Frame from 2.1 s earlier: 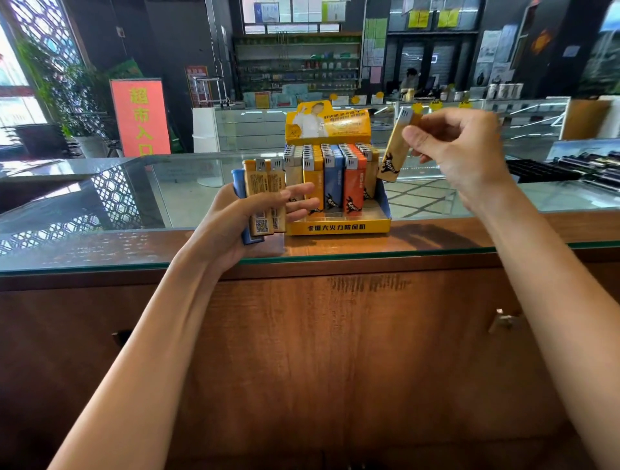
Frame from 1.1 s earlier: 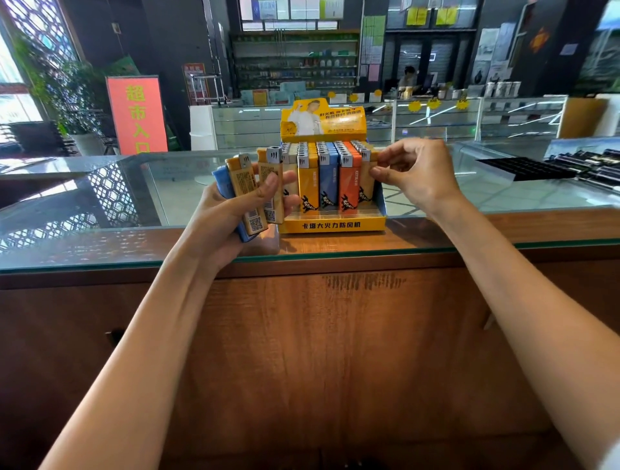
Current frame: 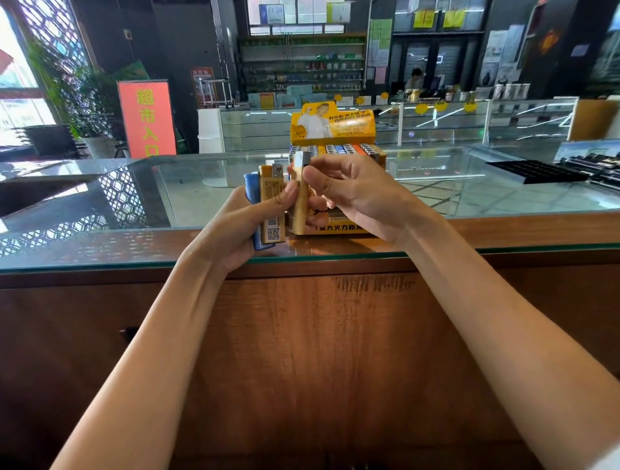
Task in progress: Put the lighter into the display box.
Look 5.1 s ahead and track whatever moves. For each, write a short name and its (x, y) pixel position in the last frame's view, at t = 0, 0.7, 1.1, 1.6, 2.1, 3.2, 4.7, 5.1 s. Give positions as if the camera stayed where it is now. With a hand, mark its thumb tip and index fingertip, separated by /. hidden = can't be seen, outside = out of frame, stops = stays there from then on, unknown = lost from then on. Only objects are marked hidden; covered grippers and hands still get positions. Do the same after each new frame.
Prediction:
tan lighter: (300, 194) (381, 174) (377, 182) (378, 182) hidden hidden hidden hidden
tan lighter: (273, 204) (267, 196) (284, 196) (286, 193) (290, 193) (379, 186) stops
blue lighter: (256, 209) (252, 208) (257, 209) (256, 210) (260, 212) (257, 206) (338, 177) (335, 183)
left hand: (295, 187)/(312, 189) (279, 179)/(278, 187) (283, 178)/(302, 179) (283, 177)/(306, 177) (283, 176)/(309, 189) (251, 173)/(281, 180) (282, 245)/(281, 234) (282, 245)/(283, 235)
right hand: (305, 177)/(293, 177) (379, 160)/(383, 150) (369, 179)/(381, 160) (371, 175)/(390, 162) (309, 177)/(288, 171) (376, 177)/(386, 166) (341, 158)/(344, 141) (337, 168)/(340, 149)

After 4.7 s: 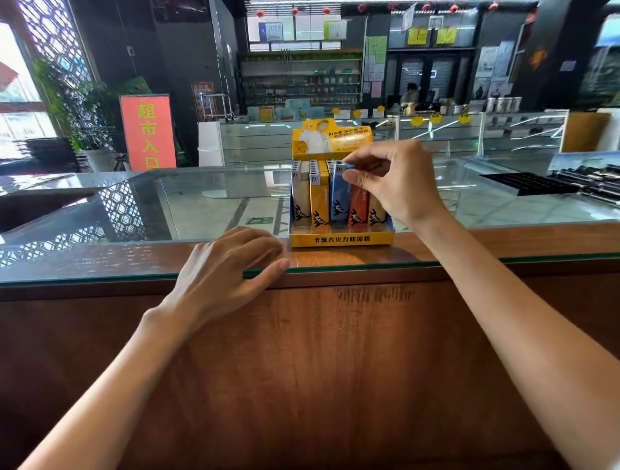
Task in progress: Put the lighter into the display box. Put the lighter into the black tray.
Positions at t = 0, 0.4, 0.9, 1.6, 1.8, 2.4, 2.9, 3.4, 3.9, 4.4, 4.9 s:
yellow lighter display box: (339, 191) (339, 191) (340, 190) (230, 190) (163, 191) (137, 190) hidden hidden hidden hidden hidden
blue lighter: (340, 192) (337, 198) (95, 200) (95, 200) (95, 200) (95, 200) hidden hidden hidden hidden hidden
black grid tray: (531, 183) (531, 183) (531, 183) (531, 183) (531, 183) (531, 183) (531, 183) (537, 181) (530, 184) (509, 187) (443, 191)
large pile of black lighters: (591, 182) (591, 182) (591, 182) (591, 182) (591, 182) (591, 182) (591, 182) (591, 182) (604, 196) (578, 205) (532, 214)
left hand: (286, 257)/(284, 246) (286, 257)/(286, 247) (326, 241)/(307, 210) (208, 241)/(209, 224) (133, 244)/(135, 211) (114, 185)/(84, 155) (531, 171)/(514, 168) (535, 182)/(513, 180) (529, 187)/(510, 181) (509, 191)/(490, 184) (435, 196)/(425, 188)
right hand: (342, 173)/(345, 156) (339, 183)/(341, 164) (378, 242)/(383, 203) (254, 242)/(265, 228) (181, 240)/(199, 227) (221, 208)/(225, 191) outside/(615, 161) outside outside (613, 177)/(615, 175) (564, 181)/(568, 178)

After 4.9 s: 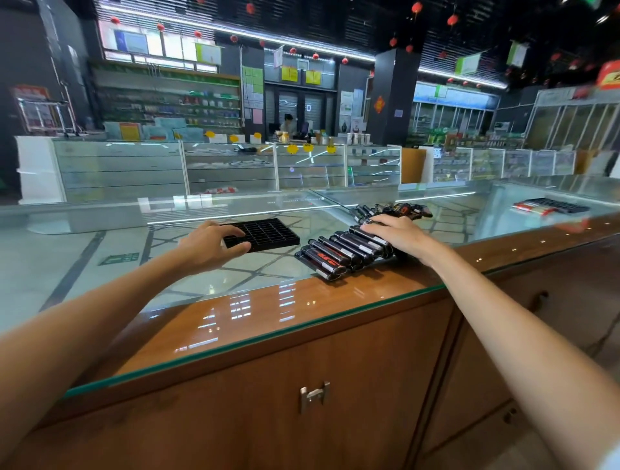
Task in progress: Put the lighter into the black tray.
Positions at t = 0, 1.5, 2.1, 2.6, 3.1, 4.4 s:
black grid tray: (262, 235) (143, 302) stops
large pile of black lighters: (344, 252) (289, 264) stops
small bunch of black lighters: (397, 211) (397, 211) (388, 212) (362, 216) (277, 222) (260, 237)
left hand: (248, 243)/(243, 232) (170, 242)/(160, 222) (370, 204)/(361, 211) (349, 215)/(346, 205) (264, 226)/(269, 206) (252, 212)/(248, 220)
right hand: (359, 222)/(367, 216) (334, 195)/(339, 216) (402, 190)/(408, 192) (367, 204)/(368, 212) (283, 209)/(287, 212) (297, 197)/(288, 209)

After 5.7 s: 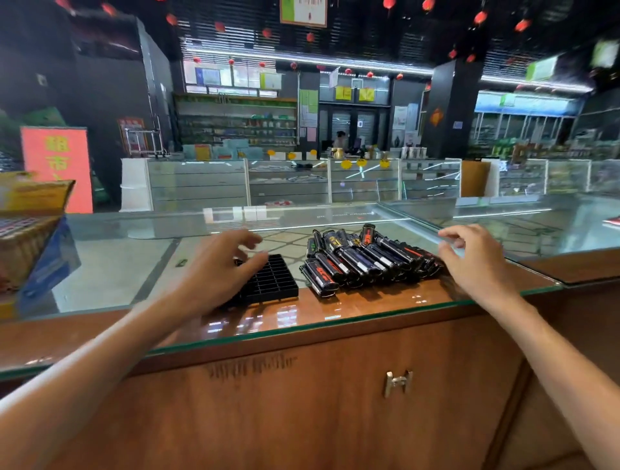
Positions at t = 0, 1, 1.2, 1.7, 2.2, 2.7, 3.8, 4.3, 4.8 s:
black lighter with red lettering: hidden hidden hidden hidden hidden (218, 233) (191, 217) (201, 230) (193, 239)
black lighter with red lettering: hidden hidden hidden hidden hidden hidden (165, 223) (173, 226) (178, 225)
black lighter with red lettering: hidden hidden hidden hidden (316, 249) (199, 230) (147, 226) (150, 227) (155, 225)
left hand: (267, 254)/(264, 243) (347, 256)/(304, 257) (345, 264)/(300, 259) (346, 259)/(329, 252) (338, 252)/(322, 251) (232, 232)/(239, 236) (180, 220)/(182, 225) (185, 221)/(195, 225) (189, 222)/(197, 225)
right hand: (445, 241)/(441, 235) (395, 296)/(393, 294) (395, 294)/(393, 293) (394, 295)/(393, 295) (393, 294)/(389, 291) (354, 261)/(351, 259) (208, 218)/(208, 210) (215, 231)/(217, 229) (203, 240)/(210, 238)

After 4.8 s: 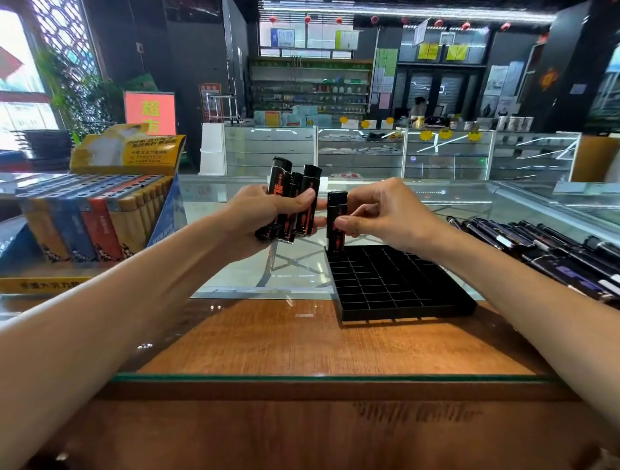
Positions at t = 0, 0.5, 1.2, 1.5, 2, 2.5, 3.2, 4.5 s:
black lighter with red lettering: (307, 200) (299, 197) (328, 205) (343, 189) (360, 208) (358, 220) (356, 216) (356, 216)
black lighter with red lettering: (291, 208) (281, 210) (305, 213) (294, 205) (289, 214) (293, 187) (321, 199) (366, 219)
black lighter with red lettering: hidden hidden hidden hidden hidden (267, 195) (286, 186) (280, 191)
black lighter with red lettering: (275, 197) (264, 197) (285, 201) (271, 189) (261, 202) (256, 182) (276, 203) (266, 195)
left hand: (316, 196)/(321, 199) (305, 192)/(314, 202) (330, 204)/(341, 206) (313, 174)/(321, 195) (300, 207)/(309, 210) (303, 188)/(313, 185) (328, 209)/(327, 197) (290, 174)/(307, 188)
right hand: (331, 221)/(334, 217) (347, 220)/(342, 206) (337, 176)/(334, 183) (346, 173)/(349, 183) (359, 198)/(360, 198) (352, 214)/(363, 215) (363, 167)/(362, 167) (363, 205)/(367, 194)

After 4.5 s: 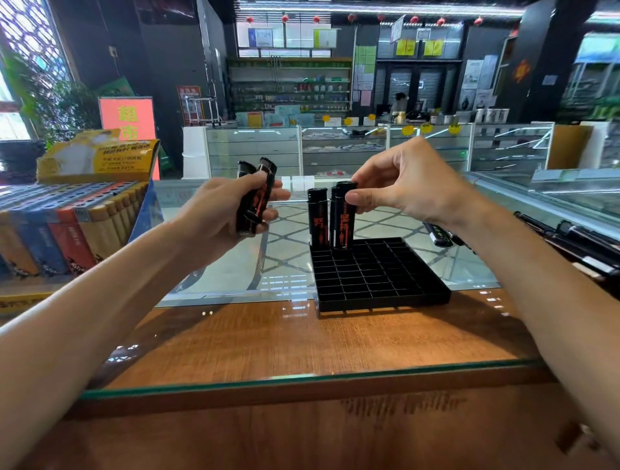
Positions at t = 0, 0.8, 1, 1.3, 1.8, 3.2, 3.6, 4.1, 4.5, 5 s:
black lighter with red lettering: (260, 192) (289, 183) (301, 188) (314, 194) (322, 201) (346, 225) (344, 226) (341, 226) (344, 230) hidden
black lighter with red lettering: (245, 197) (264, 194) (273, 198) (282, 203) (288, 211) (269, 188) (290, 189) (308, 192) (319, 207) (348, 204)
left hand: (268, 174)/(286, 187) (287, 174)/(312, 180) (299, 191)/(324, 185) (308, 217)/(335, 196) (317, 218)/(348, 206) (284, 170)/(306, 169) (291, 168)/(328, 163) (299, 193)/(326, 183) (311, 204)/(340, 194) (306, 230)/(324, 226)
right hand: (342, 202)/(346, 190) (338, 214)/(341, 201) (339, 213)/(345, 203) (341, 193)/(352, 188) (338, 184)/(317, 178) (342, 228)/(348, 205) (344, 225)/(352, 214) (349, 215)/(357, 209) (337, 180)/(327, 175) (352, 175)/(341, 176)

